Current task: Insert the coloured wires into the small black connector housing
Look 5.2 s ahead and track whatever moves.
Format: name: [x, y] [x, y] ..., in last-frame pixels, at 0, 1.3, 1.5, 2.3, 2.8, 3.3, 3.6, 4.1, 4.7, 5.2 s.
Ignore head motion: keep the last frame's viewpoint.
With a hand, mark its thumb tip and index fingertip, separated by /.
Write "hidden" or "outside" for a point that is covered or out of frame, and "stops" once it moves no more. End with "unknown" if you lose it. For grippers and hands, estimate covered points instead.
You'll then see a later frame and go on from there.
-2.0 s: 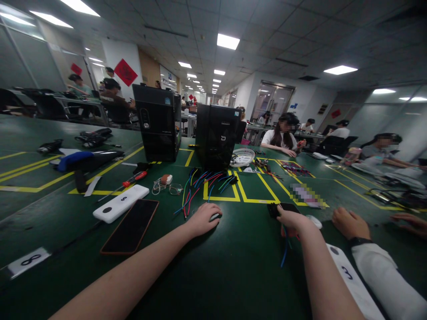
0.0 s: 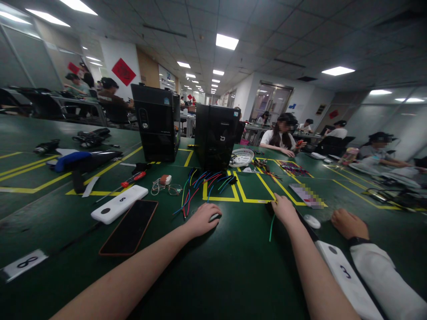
small black connector housing: [270, 209] [272, 208] [272, 208] [218, 215] [217, 215] [217, 215] [217, 215] [216, 216] [218, 216] [217, 212]
green wire: [272, 228] hidden hidden hidden [250, 218] hidden hidden hidden [246, 222] hidden
red wire: hidden hidden hidden hidden [243, 210] [243, 210] [243, 210] [243, 211] [244, 215] [229, 229]
left hand: [219, 220]/[223, 215] [219, 220]/[223, 215] [219, 220]/[223, 215] [221, 222]/[222, 210] [220, 222]/[219, 213] [220, 221]/[220, 212] [220, 221]/[220, 211] [221, 222]/[220, 214] [222, 225]/[220, 214] [220, 220]/[220, 205]
right hand: [275, 201]/[274, 198] [280, 209]/[276, 207] [280, 210]/[275, 207] [227, 216]/[218, 212] [225, 213]/[220, 212] [227, 215]/[224, 214] [231, 209]/[228, 208] [222, 213]/[219, 213] [226, 206]/[224, 208] [236, 231]/[224, 223]

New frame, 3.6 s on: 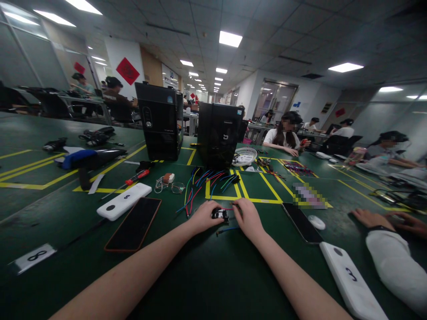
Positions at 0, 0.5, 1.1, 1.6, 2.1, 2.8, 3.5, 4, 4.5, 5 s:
small black connector housing: [220, 214] [219, 215] [220, 215] [220, 211] [220, 212] [221, 212] [223, 213] [270, 207] [274, 207] [274, 206]
red wire: [246, 209] [246, 210] [247, 214] [232, 228] [232, 229] [231, 230] [277, 230] [305, 229] hidden hidden
right hand: [234, 208]/[230, 207] [224, 212]/[222, 212] [229, 205]/[226, 206] [239, 230]/[226, 222] [231, 235]/[224, 227] [236, 238]/[229, 235] [229, 219]/[231, 210] [267, 209]/[273, 213] [282, 196]/[283, 192] [277, 202]/[275, 200]

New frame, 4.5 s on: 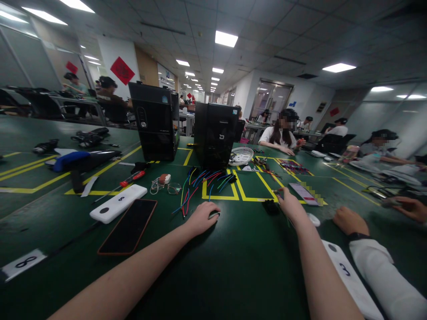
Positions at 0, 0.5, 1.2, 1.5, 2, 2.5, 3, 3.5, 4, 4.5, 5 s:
red wire: hidden hidden hidden hidden hidden hidden [289, 225] [287, 229] [285, 234] [278, 237] [271, 240]
right hand: [277, 195]/[279, 191] [273, 201]/[271, 199] [269, 203]/[266, 200] [280, 194]/[280, 195] [282, 200]/[281, 202] [279, 203]/[274, 201] [278, 203]/[279, 204] [283, 206]/[278, 204] [282, 204]/[278, 203] [271, 216]/[269, 213] [258, 213]/[258, 212]

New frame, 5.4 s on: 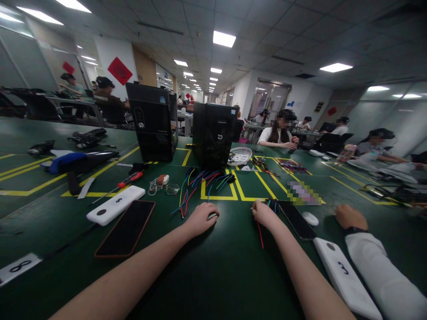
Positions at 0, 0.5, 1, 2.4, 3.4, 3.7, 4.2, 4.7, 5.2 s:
small black connector housing: [272, 205] [270, 205] [267, 203] [265, 202] [219, 213] stops
green wire: [275, 218] [275, 218] [275, 218] [275, 218] [255, 217] [249, 216] hidden hidden hidden
red wire: [260, 231] hidden hidden hidden [248, 205] [246, 207] [245, 206] [246, 213] [248, 219]
left hand: [217, 217]/[219, 216] [216, 217]/[220, 216] [217, 217]/[220, 216] [216, 217]/[219, 215] [217, 217]/[217, 200] [220, 222]/[220, 209] [218, 218]/[218, 209] stops
right hand: [253, 209]/[252, 210] [278, 202]/[275, 201] [273, 200]/[269, 200] [270, 201]/[268, 200] [228, 212]/[221, 210] [221, 216]/[219, 215] [222, 216]/[219, 217] [227, 212]/[224, 212] [225, 213]/[222, 212]

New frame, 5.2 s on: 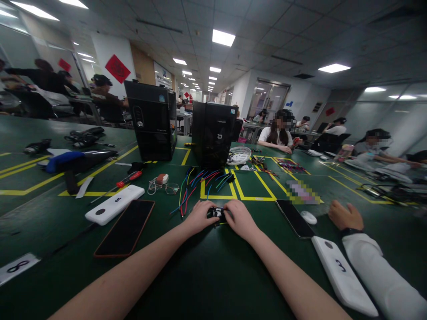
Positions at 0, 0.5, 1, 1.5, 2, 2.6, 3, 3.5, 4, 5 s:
small black connector housing: [216, 213] [215, 214] [217, 213] [217, 211] [218, 215] [267, 207] [268, 206] stops
right hand: [225, 212]/[222, 211] [221, 211]/[220, 211] [226, 209]/[222, 209] [230, 228]/[225, 228] [224, 218]/[222, 208] [273, 196]/[276, 201] [274, 200]/[271, 198] stops

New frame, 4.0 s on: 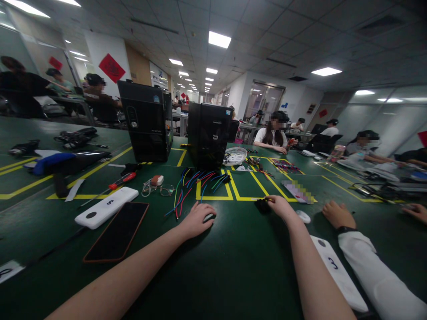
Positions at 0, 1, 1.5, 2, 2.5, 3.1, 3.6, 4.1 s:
small black connector housing: [263, 205] [265, 204] [263, 203] [262, 203] [264, 204] [263, 204] [239, 203] [208, 213]
left hand: [214, 220]/[218, 216] [214, 220]/[218, 216] [213, 220]/[217, 216] [213, 220]/[217, 216] [213, 220]/[217, 216] [213, 221]/[217, 215] [213, 219]/[216, 205] [213, 220]/[215, 210]
right hand: [270, 202]/[264, 198] [270, 201]/[266, 198] [267, 201]/[263, 198] [266, 202]/[262, 200] [272, 203]/[267, 199] [271, 205]/[264, 203] [242, 203]/[242, 204] [215, 214]/[210, 213]

